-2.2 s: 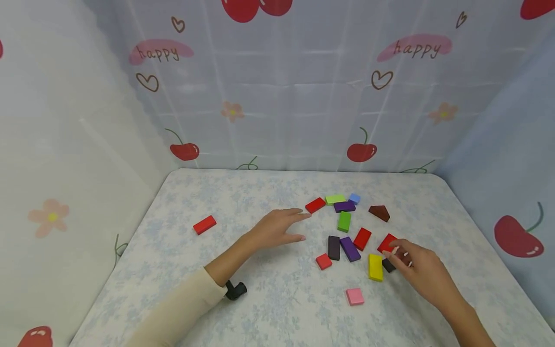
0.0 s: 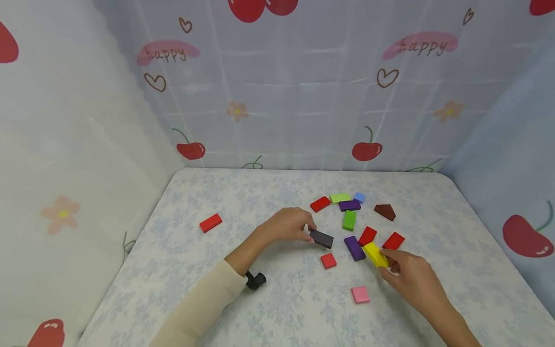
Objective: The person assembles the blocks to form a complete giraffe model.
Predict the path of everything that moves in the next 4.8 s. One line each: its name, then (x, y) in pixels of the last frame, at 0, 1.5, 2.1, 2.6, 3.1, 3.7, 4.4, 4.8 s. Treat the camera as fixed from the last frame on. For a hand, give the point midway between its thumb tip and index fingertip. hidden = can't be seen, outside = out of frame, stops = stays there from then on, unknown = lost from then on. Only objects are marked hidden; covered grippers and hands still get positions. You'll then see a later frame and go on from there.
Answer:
black rectangular block: (322, 239) (270, 242) stops
yellow rectangular block: (376, 255) (290, 267) (286, 266) (272, 260) (266, 255) stops
left hand: (315, 238) (267, 244) (267, 237) (265, 238) (264, 238) (263, 237) (265, 240) (266, 242)
right hand: (381, 264) (297, 269) (294, 271) (279, 263) (273, 258) (271, 255) (313, 251) (356, 249)

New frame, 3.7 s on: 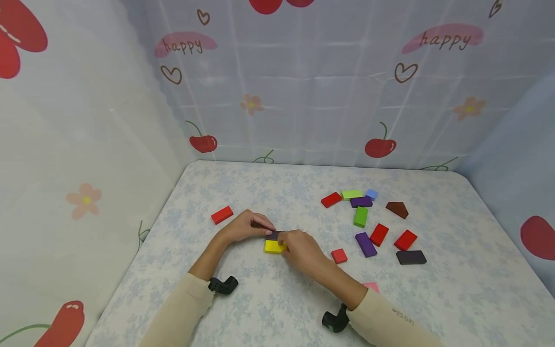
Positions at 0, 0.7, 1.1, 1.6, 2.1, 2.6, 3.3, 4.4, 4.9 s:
purple rectangular block: (366, 245) (366, 245) (366, 245) (365, 244) (353, 237) (324, 238) (304, 239) (298, 239) (298, 239)
right hand: (282, 249) (325, 247) (368, 246) (367, 250) (359, 244) (333, 242) (312, 242) (310, 237) (356, 232)

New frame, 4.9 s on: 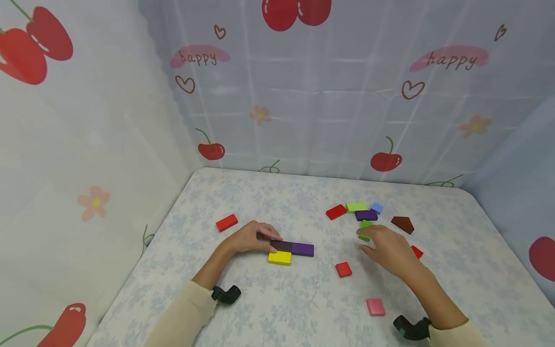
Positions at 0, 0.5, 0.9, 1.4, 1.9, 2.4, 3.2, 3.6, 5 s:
red rectangular block: (384, 248) (383, 251) (378, 256) (375, 251) (361, 254) (343, 260) (314, 275) (310, 272) (301, 259)
right hand: (361, 244) (386, 255) (384, 260) (380, 257) (367, 258) (350, 267) (320, 279) (316, 277) (308, 265)

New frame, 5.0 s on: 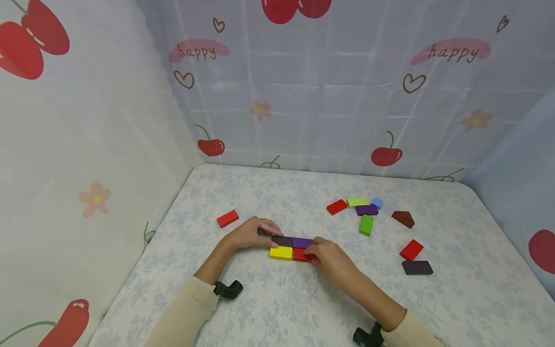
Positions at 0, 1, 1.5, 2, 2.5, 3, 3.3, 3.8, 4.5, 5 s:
black rectangular block: (417, 267) (417, 267) (417, 267) (417, 267) (417, 267) (419, 268) (418, 267) (415, 266) (374, 261) (331, 271)
right hand: (310, 260) (310, 260) (328, 254) (378, 252) (414, 261) (415, 267) (414, 269) (414, 268) (371, 264) (331, 274)

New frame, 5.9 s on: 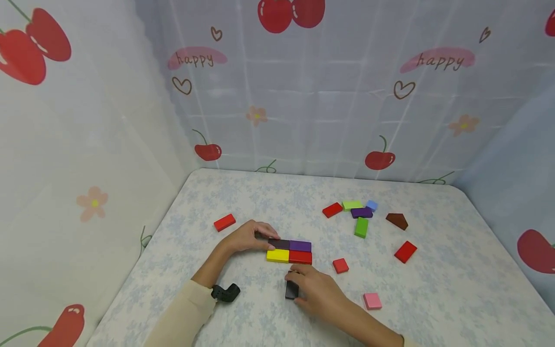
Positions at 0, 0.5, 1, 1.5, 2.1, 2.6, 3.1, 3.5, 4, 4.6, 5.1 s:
black rectangular block: (292, 287) (288, 282) (276, 276) (272, 273) stops
red rectangular block: (405, 252) (405, 252) (405, 252) (405, 252) (405, 252) (405, 252) (405, 252) (405, 252) (406, 252) (403, 252) (376, 251)
right hand: (292, 292) (290, 292) (278, 283) (273, 280) (271, 278) (288, 260) (337, 245) (382, 242) (408, 253) (404, 255) (378, 256)

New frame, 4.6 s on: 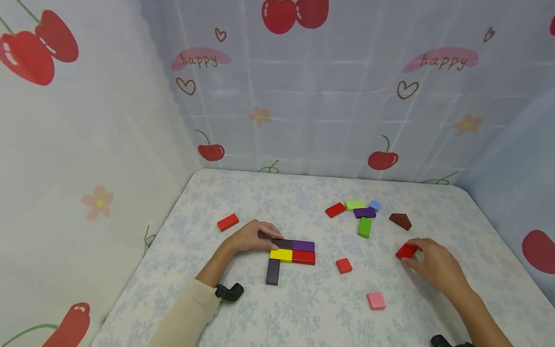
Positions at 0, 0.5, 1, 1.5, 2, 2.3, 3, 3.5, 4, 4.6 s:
red rectangular block: (407, 252) (380, 251) (341, 269) (318, 288) (317, 289) (314, 285) (309, 277) stops
right hand: (408, 255) (381, 256) (343, 274) (319, 295) (322, 298) (317, 293) (313, 285) (314, 284) (314, 284) (332, 269)

